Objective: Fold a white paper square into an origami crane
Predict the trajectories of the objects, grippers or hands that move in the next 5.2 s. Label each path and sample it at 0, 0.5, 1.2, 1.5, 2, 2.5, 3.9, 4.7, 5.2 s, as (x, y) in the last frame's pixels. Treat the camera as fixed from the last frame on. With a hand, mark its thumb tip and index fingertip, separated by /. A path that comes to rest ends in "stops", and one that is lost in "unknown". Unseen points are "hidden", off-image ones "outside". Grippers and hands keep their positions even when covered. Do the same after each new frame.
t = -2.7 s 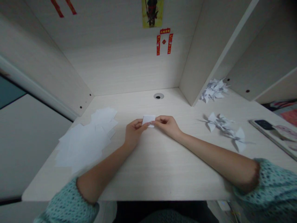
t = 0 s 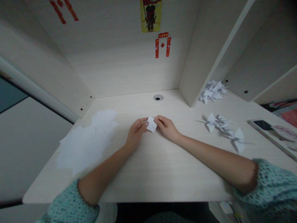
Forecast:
left hand: (149, 123)/(150, 121) (147, 123)/(144, 120) (151, 126)/(148, 117) (149, 125)/(148, 119) (149, 125)/(149, 123) (148, 124)/(148, 124) (149, 123)/(148, 124) (148, 123)/(146, 125) (147, 123)/(145, 126)
right hand: (154, 120)/(155, 125) (150, 130)/(151, 119) (152, 125)/(150, 118) (152, 125)/(150, 119) (153, 123)/(152, 122) stops

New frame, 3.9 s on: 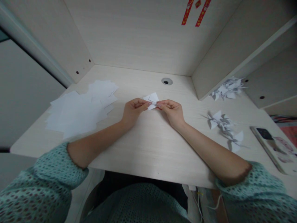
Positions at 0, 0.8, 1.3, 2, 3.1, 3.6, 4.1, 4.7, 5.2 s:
left hand: (151, 104)/(149, 105) (150, 104)/(148, 106) (150, 103)/(146, 107) (150, 103)/(146, 105) (151, 107)/(143, 105) (150, 106)/(141, 103) (151, 106)/(142, 101) (151, 106)/(148, 107) (150, 102)/(148, 109)

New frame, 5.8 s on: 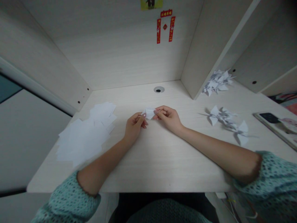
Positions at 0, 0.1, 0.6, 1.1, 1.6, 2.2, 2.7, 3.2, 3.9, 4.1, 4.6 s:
left hand: (146, 114)/(147, 115) (146, 114)/(144, 109) (146, 116)/(146, 113) (148, 118)/(148, 114) (148, 118)/(148, 116) (148, 117)/(147, 114) (146, 116)/(146, 113) (146, 116)/(146, 114) (146, 115)/(145, 115) stops
right hand: (155, 112)/(154, 112) (156, 111)/(154, 111) (153, 115)/(153, 113) (153, 117)/(152, 114) (152, 117)/(151, 117) (152, 117)/(152, 115) (152, 117)/(152, 116) stops

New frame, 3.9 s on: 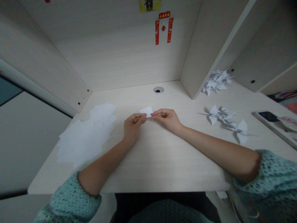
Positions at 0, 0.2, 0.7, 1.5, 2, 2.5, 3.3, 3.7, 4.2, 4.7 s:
left hand: (146, 116)/(145, 115) (146, 116)/(145, 115) (147, 117)/(146, 117) (146, 117)/(144, 118) (146, 118)/(144, 117) (146, 117)/(144, 117) (148, 118)/(141, 117) (149, 119)/(143, 119) (146, 116)/(138, 118) (149, 119)/(141, 114)

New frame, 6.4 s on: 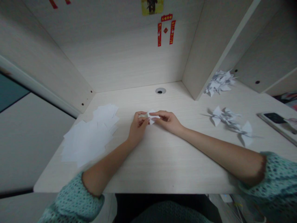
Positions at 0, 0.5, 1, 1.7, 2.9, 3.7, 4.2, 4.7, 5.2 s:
right hand: (153, 120)/(150, 115) (153, 122)/(149, 112) (154, 119)/(152, 114) (155, 116)/(156, 119) (154, 117)/(155, 118) (155, 116)/(156, 117) (154, 117)/(155, 118) (155, 117)/(156, 118) (154, 117)/(157, 116)

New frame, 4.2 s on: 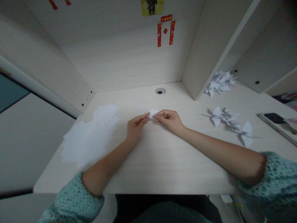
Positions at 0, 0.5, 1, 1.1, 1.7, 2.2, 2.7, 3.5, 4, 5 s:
left hand: (149, 118)/(149, 114) (149, 118)/(149, 114) (148, 118)/(148, 114) (148, 118)/(148, 114) (149, 119)/(147, 114) (150, 119)/(147, 119) (150, 119)/(145, 121) (152, 120)/(150, 116) (152, 119)/(150, 115) (153, 122)/(153, 120)
right hand: (154, 117)/(155, 118) (155, 117)/(156, 118) (154, 117)/(157, 116) (154, 118)/(157, 116) (154, 118)/(156, 119) (153, 119)/(157, 120) (154, 120)/(159, 118) (155, 117)/(159, 110) (155, 116)/(155, 110) (155, 116)/(156, 119)

